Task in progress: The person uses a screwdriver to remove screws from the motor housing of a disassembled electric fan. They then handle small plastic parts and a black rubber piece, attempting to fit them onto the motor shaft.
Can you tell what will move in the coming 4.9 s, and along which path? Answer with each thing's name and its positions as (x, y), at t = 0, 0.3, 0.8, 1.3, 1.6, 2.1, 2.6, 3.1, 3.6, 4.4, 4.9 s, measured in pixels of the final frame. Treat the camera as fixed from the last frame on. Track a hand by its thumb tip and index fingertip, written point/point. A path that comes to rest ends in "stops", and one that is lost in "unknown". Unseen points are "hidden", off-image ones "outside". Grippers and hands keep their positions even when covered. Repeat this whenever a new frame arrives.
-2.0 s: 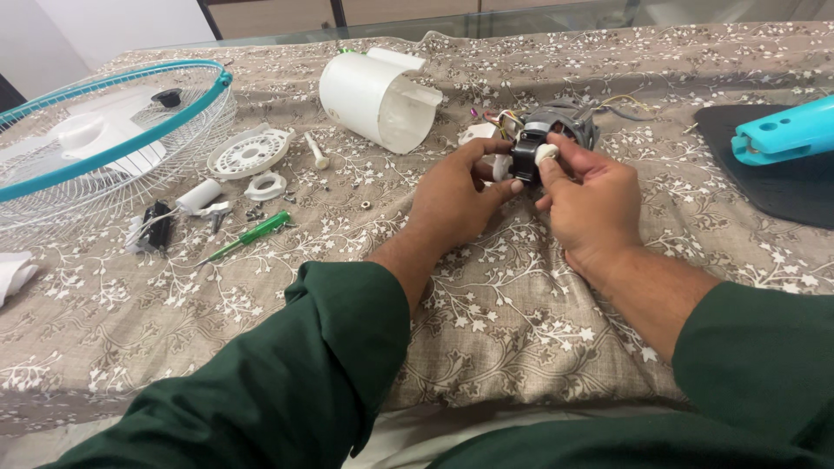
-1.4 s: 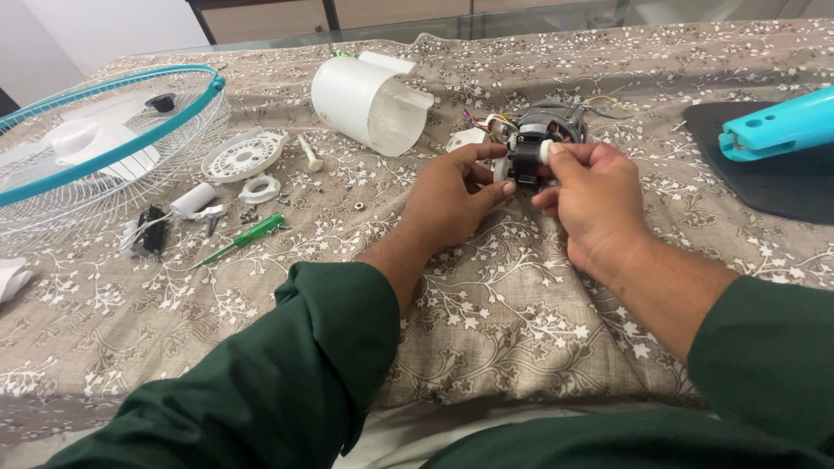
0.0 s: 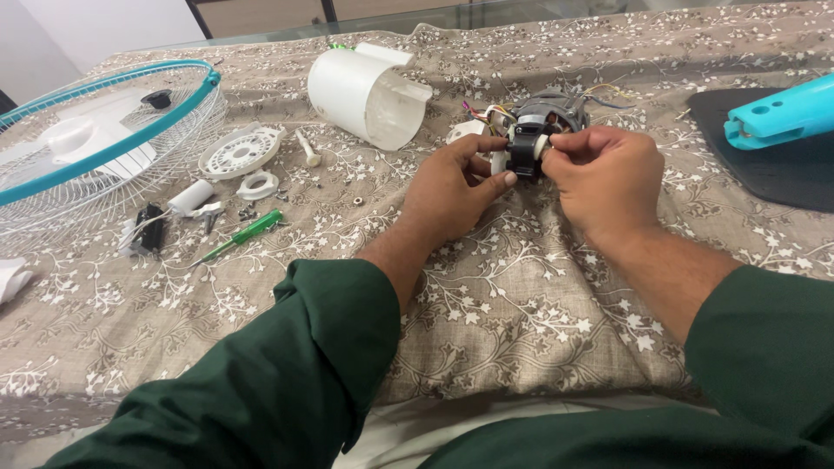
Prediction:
left hand: (511, 181)/(501, 147) (511, 182)/(501, 147) (509, 180)/(498, 149) (512, 179)/(497, 139) (513, 179)/(500, 141) (515, 179)/(501, 145) (514, 179)/(498, 143) (515, 179)/(495, 141) (514, 183)/(492, 135) (424, 165)/(418, 157) (364, 206)/(352, 207)
right hand: (548, 152)/(554, 148) (546, 153)/(552, 149) (543, 156)/(541, 147) (549, 156)/(553, 150) (549, 156)/(554, 151) (541, 161)/(540, 149) (539, 160)/(540, 152) stops

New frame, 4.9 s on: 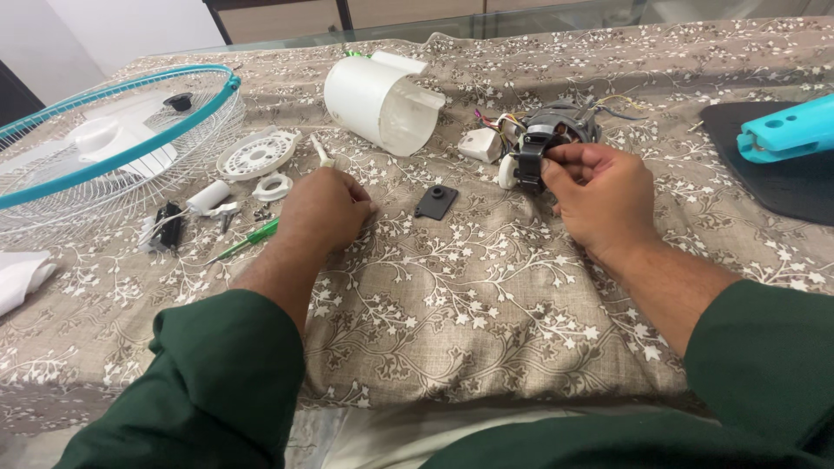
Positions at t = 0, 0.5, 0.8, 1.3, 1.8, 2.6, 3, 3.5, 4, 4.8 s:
small white plastic gear with metal shaft: hidden hidden hidden hidden hidden (550, 155) (551, 151) (552, 152) (552, 159) (537, 194)
left hand: (374, 207)/(363, 207) (492, 144)/(486, 148) (504, 154)/(501, 154) (500, 160)/(497, 154) (495, 153)/(501, 153) (495, 153)/(498, 151) (498, 155)/(502, 152) (499, 155)/(502, 151) (494, 151)/(496, 151) (534, 191)/(528, 195)
right hand: (545, 168)/(548, 162) (544, 165)/(547, 163) (546, 162)/(550, 162) (549, 163)/(548, 161) (547, 163)/(550, 159) (561, 158)/(568, 153) (548, 165)/(561, 157) (543, 168)/(554, 145) (551, 171)/(567, 163) (552, 203)/(548, 210)

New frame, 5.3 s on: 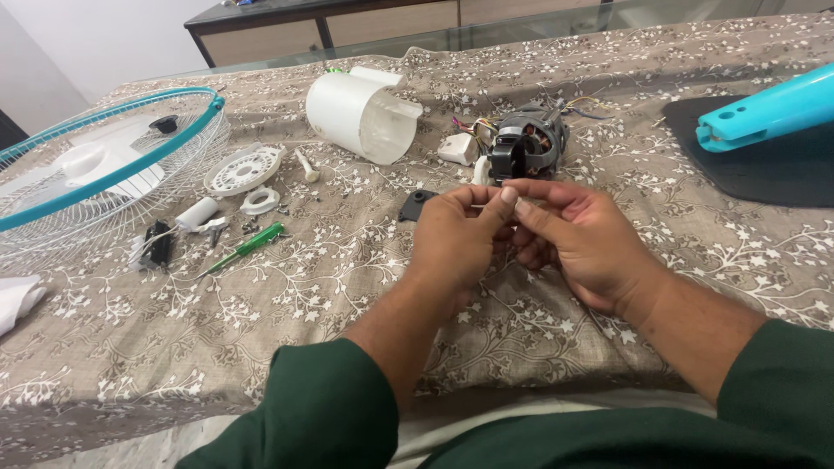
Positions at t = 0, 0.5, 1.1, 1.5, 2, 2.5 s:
small white plastic gear with metal shaft: (502, 202) (511, 223) (506, 238) (512, 224) (457, 167) (476, 143)
left hand: (508, 192)/(513, 204) (509, 206)/(498, 232) (509, 214)/(502, 236) (508, 216)/(513, 222) (443, 158)/(455, 170) (472, 143)/(475, 140)
right hand: (524, 208)/(508, 193) (515, 228)/(503, 210) (514, 230)/(504, 223) (524, 213)/(521, 218) (546, 188)/(539, 199) (547, 185)/(537, 196)

